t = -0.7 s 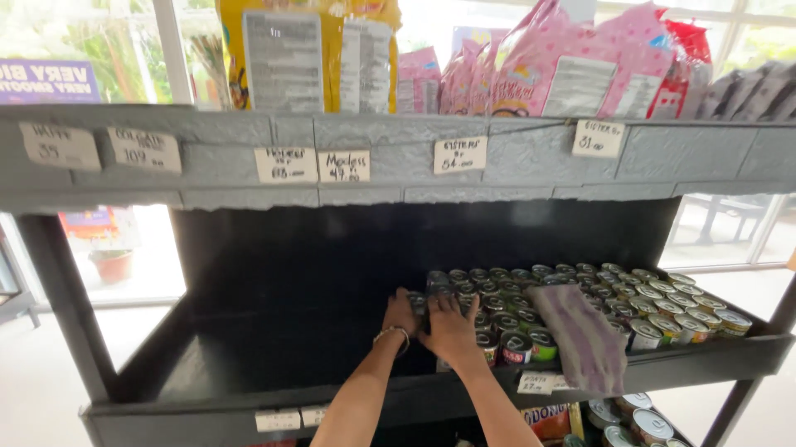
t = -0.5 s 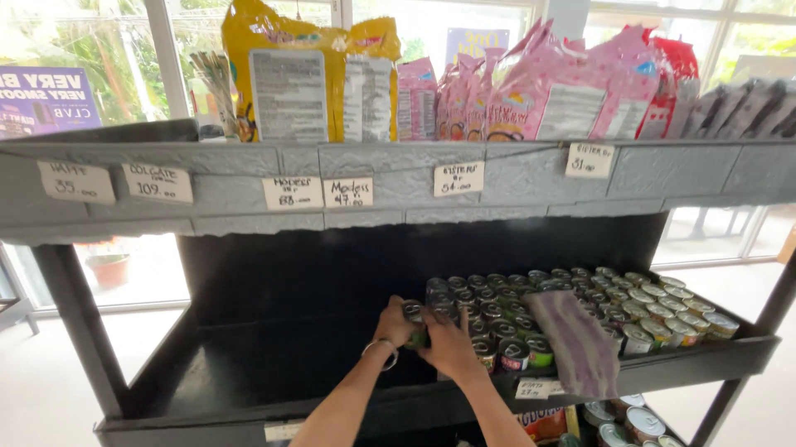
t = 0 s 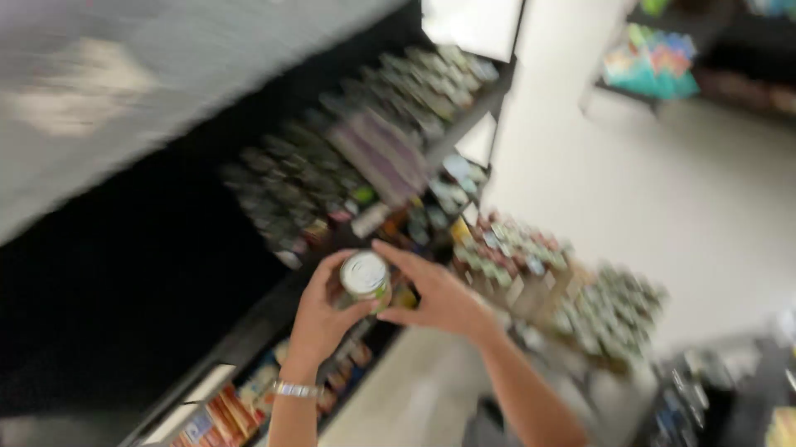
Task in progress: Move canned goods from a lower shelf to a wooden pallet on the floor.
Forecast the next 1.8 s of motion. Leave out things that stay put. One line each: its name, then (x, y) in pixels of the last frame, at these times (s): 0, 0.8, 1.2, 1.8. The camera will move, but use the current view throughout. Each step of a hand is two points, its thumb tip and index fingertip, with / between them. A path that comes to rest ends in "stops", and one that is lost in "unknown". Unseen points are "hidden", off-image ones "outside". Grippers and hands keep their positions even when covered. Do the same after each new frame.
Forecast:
small green-labeled cans: (366, 281) (578, 258) (567, 279) (557, 271)
left hand: (372, 306)/(354, 257) (571, 271)/(568, 256) (562, 291)/(561, 278) (546, 283)/(535, 265)
right hand: (383, 316)/(378, 245) (572, 269)/(584, 248) (563, 290)/(569, 272) (552, 276)/(564, 261)

